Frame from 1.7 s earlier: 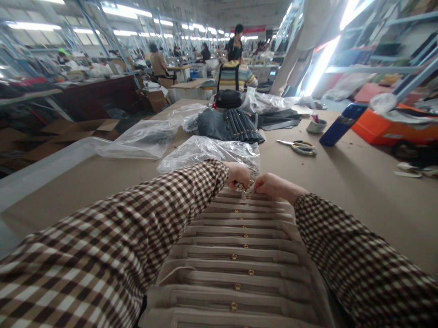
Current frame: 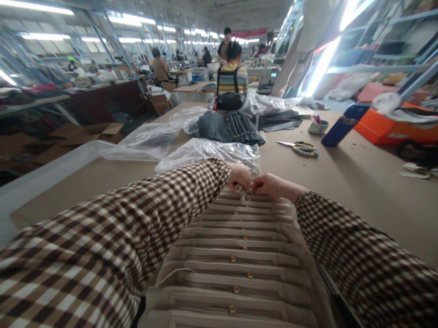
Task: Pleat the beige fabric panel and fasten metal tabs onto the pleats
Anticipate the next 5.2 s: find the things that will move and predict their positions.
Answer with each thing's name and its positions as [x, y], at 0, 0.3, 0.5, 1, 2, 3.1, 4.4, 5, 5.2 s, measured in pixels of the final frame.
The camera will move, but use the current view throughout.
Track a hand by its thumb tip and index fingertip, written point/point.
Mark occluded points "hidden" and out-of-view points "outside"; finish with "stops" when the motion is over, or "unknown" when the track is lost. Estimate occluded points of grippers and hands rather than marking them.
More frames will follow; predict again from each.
bunch of beige pull tabs with metal ends: hidden hidden hidden [239, 191] [239, 195] hidden [232, 196] [231, 196] [224, 194]
right hand: [255, 193]/[252, 193] [257, 193]/[252, 194] [258, 194]/[254, 196] [259, 195]/[253, 197] [259, 200]/[254, 201] [257, 197]/[255, 201] [248, 196]/[252, 200] stops

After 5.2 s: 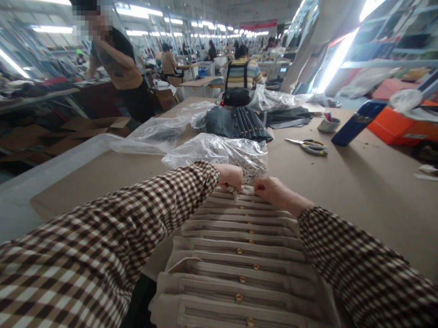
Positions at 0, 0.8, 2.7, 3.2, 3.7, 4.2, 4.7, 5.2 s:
bunch of beige pull tabs with metal ends: [230, 189] [232, 190] [221, 195] [217, 206] [222, 210] [222, 206] [223, 202] [224, 210]
left hand: [240, 192]/[236, 191] [245, 191]/[242, 192] [244, 183]/[241, 188] [235, 200]/[231, 204] [231, 205]/[228, 208] unknown
right hand: [258, 193]/[255, 195] [248, 191]/[250, 192] [238, 193]/[240, 192] [242, 197]/[239, 200] [248, 205]/[242, 208] [248, 204]/[244, 206] [230, 201]/[233, 203] [240, 202]/[242, 202]

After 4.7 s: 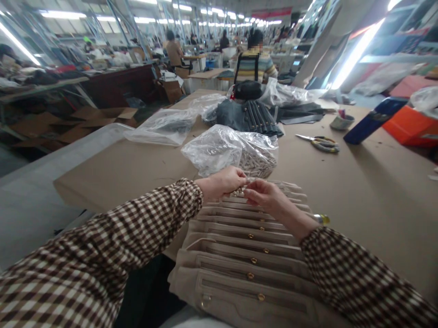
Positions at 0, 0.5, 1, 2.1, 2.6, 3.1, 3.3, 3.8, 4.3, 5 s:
bunch of beige pull tabs with metal ends: [236, 192] [238, 199] [239, 205] [240, 202] [243, 211] [241, 213] [240, 214] [235, 214] [248, 204] [247, 210]
left hand: [250, 182]/[247, 187] [255, 192]/[250, 196] [255, 203]/[248, 205] [264, 194]/[259, 198] [264, 204]/[255, 207] [259, 209]/[252, 211] [258, 210]/[251, 210] [249, 208]/[246, 212] [262, 197]/[264, 200] [267, 194]/[269, 200]
right hand: [244, 191]/[246, 193] [254, 192]/[255, 192] [264, 203]/[260, 207] [253, 195]/[256, 195] [267, 204]/[263, 206] [267, 208]/[262, 214] [270, 211]/[266, 215] [268, 211]/[266, 215] [250, 209]/[255, 206] [257, 203]/[254, 204]

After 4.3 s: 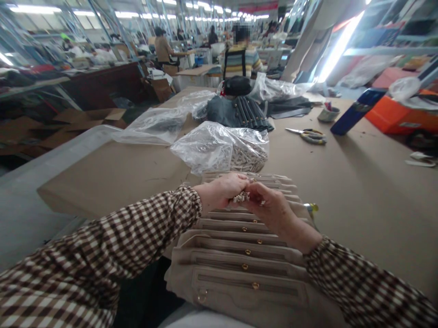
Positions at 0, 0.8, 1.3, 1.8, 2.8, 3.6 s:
bunch of beige pull tabs with metal ends: [240, 198] [240, 203] [236, 209] [238, 216] [235, 207] [235, 221]
left hand: [253, 190]/[255, 192] [258, 187]/[259, 193] [261, 202]/[253, 204] [252, 209]/[247, 211] [248, 199]/[244, 204] [270, 204]/[256, 210]
right hand: [242, 202]/[246, 199] [248, 196]/[245, 197] [261, 202]/[259, 201] [264, 210]/[258, 215] [251, 211]/[249, 212] [259, 201]/[257, 200]

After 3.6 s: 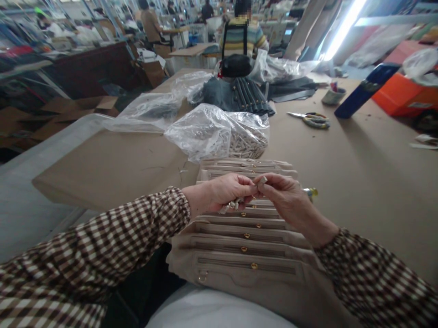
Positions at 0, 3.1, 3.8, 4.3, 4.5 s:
beige zipper pull tab: [261, 183] hidden [227, 239] stops
beige zipper pull tab: hidden hidden [236, 202] [238, 209] [239, 211]
right hand: [258, 185]/[256, 185] [216, 190]/[218, 194] [247, 207]/[250, 213] [249, 212]/[241, 215] [248, 212]/[244, 216]

